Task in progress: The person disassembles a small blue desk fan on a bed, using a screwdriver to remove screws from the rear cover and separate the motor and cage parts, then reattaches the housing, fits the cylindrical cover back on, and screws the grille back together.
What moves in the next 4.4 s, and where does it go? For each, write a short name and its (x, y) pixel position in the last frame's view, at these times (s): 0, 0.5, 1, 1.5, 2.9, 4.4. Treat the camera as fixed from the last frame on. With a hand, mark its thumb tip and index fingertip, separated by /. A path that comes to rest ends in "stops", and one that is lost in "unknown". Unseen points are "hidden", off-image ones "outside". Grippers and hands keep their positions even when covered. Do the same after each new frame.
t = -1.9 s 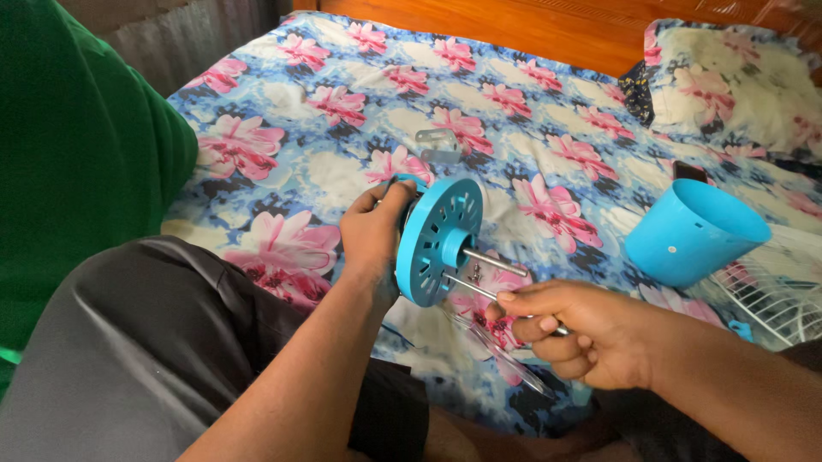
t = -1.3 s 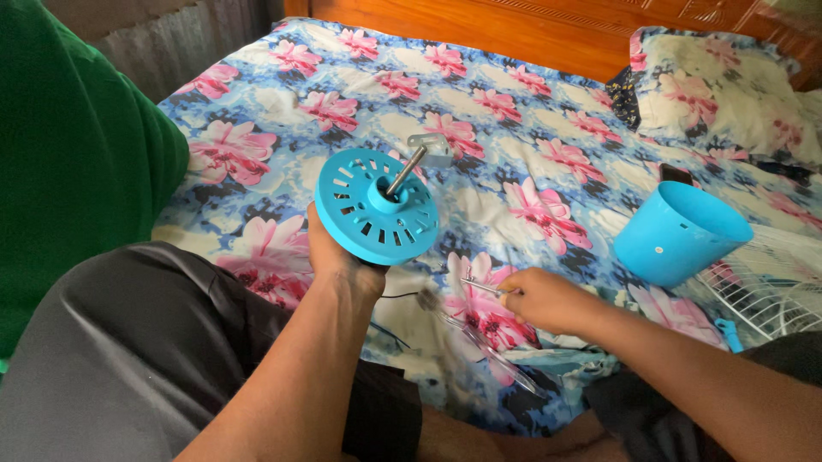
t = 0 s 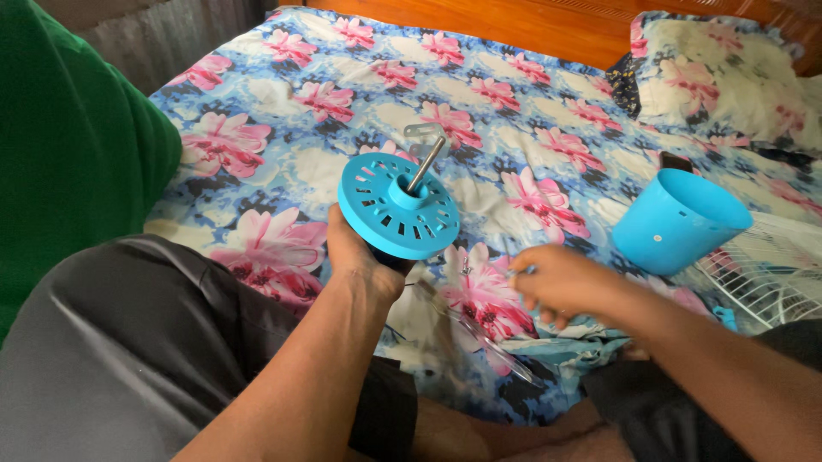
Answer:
fan motor with round blue slotted plate: (399, 208) (397, 209) (394, 202) (389, 205) (426, 221) (427, 222)
slim metal screwdriver: (521, 269) (499, 275) (499, 282) (520, 253) (475, 243) (471, 243)
left hand: (345, 198)/(382, 187) (341, 198)/(380, 173) (336, 198)/(372, 186) (333, 196)/(366, 185) (377, 208)/(418, 201) (379, 212)/(421, 204)
right hand: (509, 282)/(508, 277) (501, 289)/(499, 280) (507, 295)/(505, 290) (518, 260)/(520, 265) (470, 248)/(463, 249) (461, 253)/(461, 258)

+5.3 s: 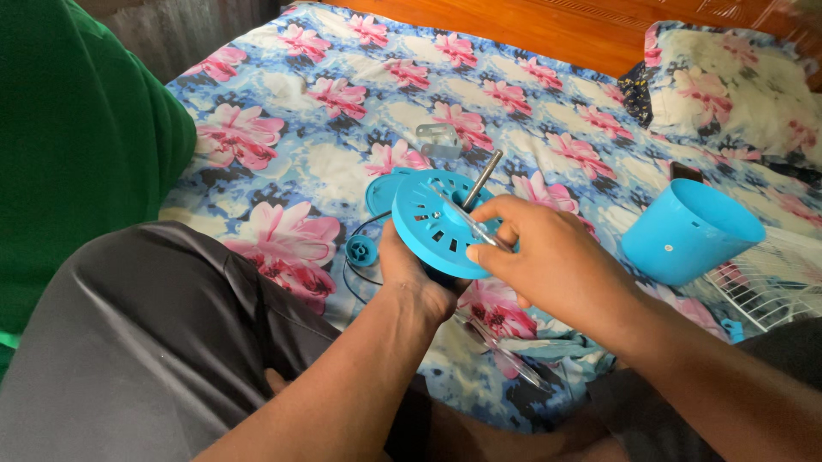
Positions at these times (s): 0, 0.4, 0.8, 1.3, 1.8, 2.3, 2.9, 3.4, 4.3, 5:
fan motor with round blue slotted plate: (446, 225) (450, 223) (451, 224) (451, 233) (445, 243) (442, 242) (440, 242) (436, 242) (443, 246) (434, 244)
slim metal screwdriver: (485, 234) (512, 217) (508, 221) (525, 225) (519, 245) (514, 251) (519, 256) (515, 258) (518, 263) (509, 259)
left hand: (405, 210)/(443, 205) (394, 199)/(439, 194) (394, 197)/(436, 193) (405, 202)/(421, 211) (407, 196)/(416, 204) (407, 199)/(409, 205) (404, 197)/(408, 206) (401, 196)/(404, 203) (409, 196)/(413, 207) (401, 197)/(407, 204)
right hand: (466, 253)/(471, 224) (524, 236)/(506, 213) (517, 236)/(504, 219) (540, 248)/(515, 224) (535, 245)/(540, 250) (530, 260)/(533, 259) (528, 266)/(532, 264) (526, 264)/(526, 268) (519, 265)/(527, 275) (519, 257)/(529, 278)

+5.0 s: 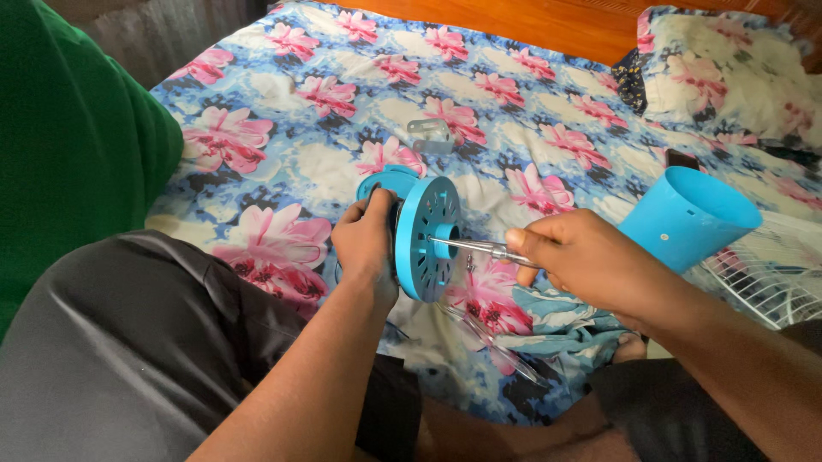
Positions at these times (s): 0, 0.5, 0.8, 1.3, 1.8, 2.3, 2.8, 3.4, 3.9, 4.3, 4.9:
fan motor with round blue slotted plate: (425, 239) (429, 240) (431, 242) (429, 238) (425, 237) (429, 241) (429, 242) (430, 244) (437, 241) (399, 204) (409, 216)
slim metal screwdriver: (501, 252) (502, 253) (502, 256) (505, 254) (503, 251) (501, 254) (493, 253) (483, 260) (504, 259) (524, 259) (537, 242)
left hand: (390, 192)/(397, 199) (394, 191)/(401, 199) (397, 193)/(404, 202) (392, 191)/(398, 201) (390, 194)/(395, 201) (393, 193)/(399, 201) (392, 194)/(398, 203) (398, 192)/(406, 199) (399, 193)/(410, 196) (365, 172)/(397, 152) (365, 182)/(405, 168)
right hand: (510, 249)/(522, 270) (507, 255)/(513, 269) (515, 256)/(524, 277) (505, 266)/(503, 257) (511, 246)/(521, 268) (506, 260)/(511, 255) (501, 259)/(508, 256) (489, 267)/(490, 275) (515, 250)/(512, 263) (528, 269)/(520, 263) (538, 254)/(525, 243)

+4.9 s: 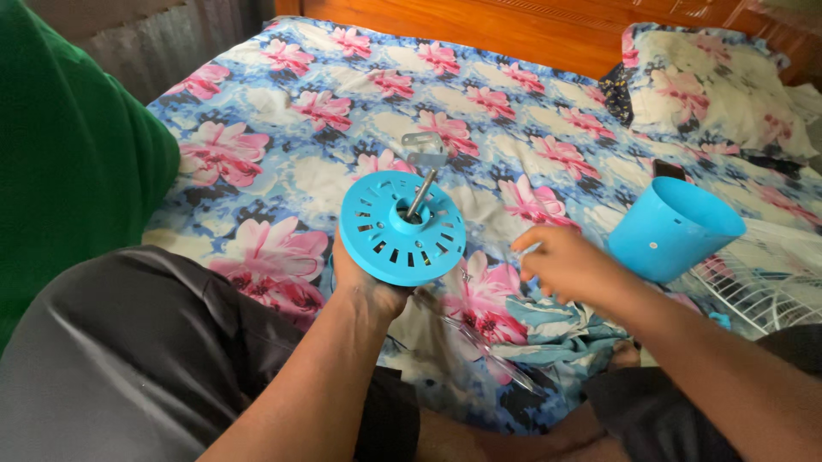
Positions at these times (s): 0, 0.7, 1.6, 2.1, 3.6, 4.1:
fan motor with round blue slotted plate: (402, 228) (412, 236) (447, 254) (471, 279) (478, 285) (480, 284)
slim metal screwdriver: (527, 252) (523, 229) (520, 207) (498, 230) stops
left hand: (359, 196)/(397, 183) (367, 205)/(403, 188) (429, 209)/(473, 207) (457, 235)/(488, 241) (469, 232)/(496, 247) (453, 238)/(489, 247)
right hand: (527, 264)/(515, 253) (536, 237)/(521, 226) (506, 233)/(497, 216) (492, 254)/(489, 250) stops

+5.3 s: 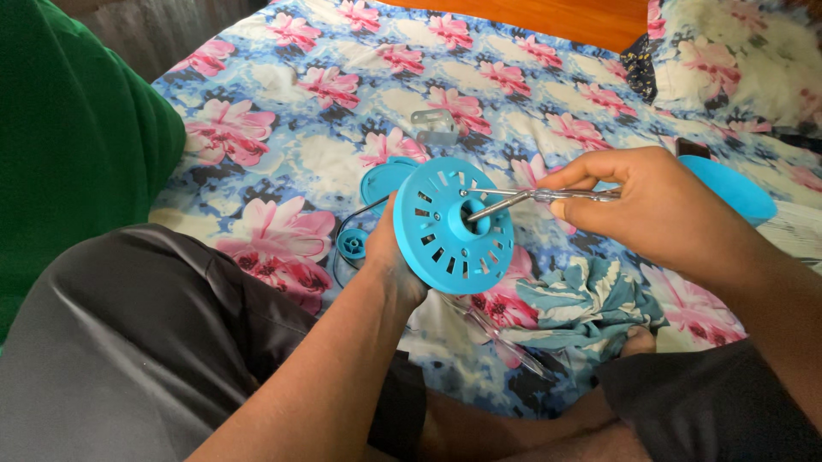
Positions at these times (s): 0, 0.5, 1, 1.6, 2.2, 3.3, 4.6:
fan motor with round blue slotted plate: (452, 226) (452, 227) (449, 232) (434, 233) (423, 237) (417, 248) (421, 253)
slim metal screwdriver: (545, 194) (544, 196) (547, 201) (526, 220) (503, 239) (499, 245) (506, 251)
left hand: (411, 183)/(448, 179) (407, 185)/(441, 184) (409, 180)/(425, 192) (404, 180)/(413, 193) (396, 184)/(399, 195) (432, 216)/(386, 185) (439, 218)/(396, 181)
right hand: (553, 213)/(541, 190) (555, 218)/(538, 193) (549, 214)/(542, 199) (536, 219)/(542, 238) (510, 246)/(509, 244) (508, 245)/(509, 255) (508, 236)/(507, 256)

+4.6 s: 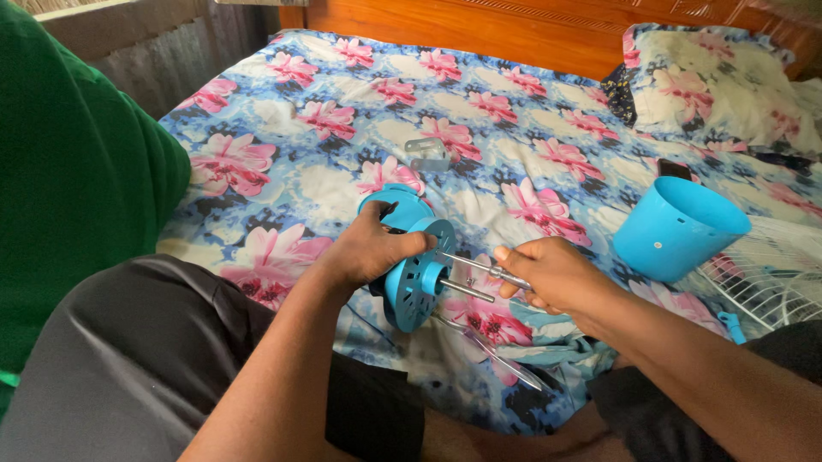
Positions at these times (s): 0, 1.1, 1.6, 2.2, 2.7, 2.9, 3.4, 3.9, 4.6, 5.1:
fan motor with round blue slotted plate: (416, 276) (417, 280) (419, 281) (423, 284) (432, 293) (432, 294) (419, 255) (462, 224) (508, 205) (477, 211)
slim metal screwdriver: (497, 272) (497, 278) (493, 276) (499, 285) (499, 284) (504, 295) (556, 259) hidden hidden hidden
left hand: (431, 242)/(392, 209) (435, 247)/(395, 211) (437, 250)/(396, 212) (440, 253)/(401, 214) (448, 259)/(407, 223) (449, 262)/(414, 224) (398, 211)/(385, 212) (409, 184)/(448, 184) (447, 166)/(459, 173) (426, 166)/(461, 194)
right hand: (497, 258)/(498, 276) (494, 272)/(496, 286) (489, 282)/(491, 283) (495, 279)/(501, 294) (501, 292)/(504, 296) (501, 287)/(511, 305) (533, 245)/(531, 266) (492, 238)/(452, 273) (546, 187)/(504, 185) (478, 228)/(503, 162)

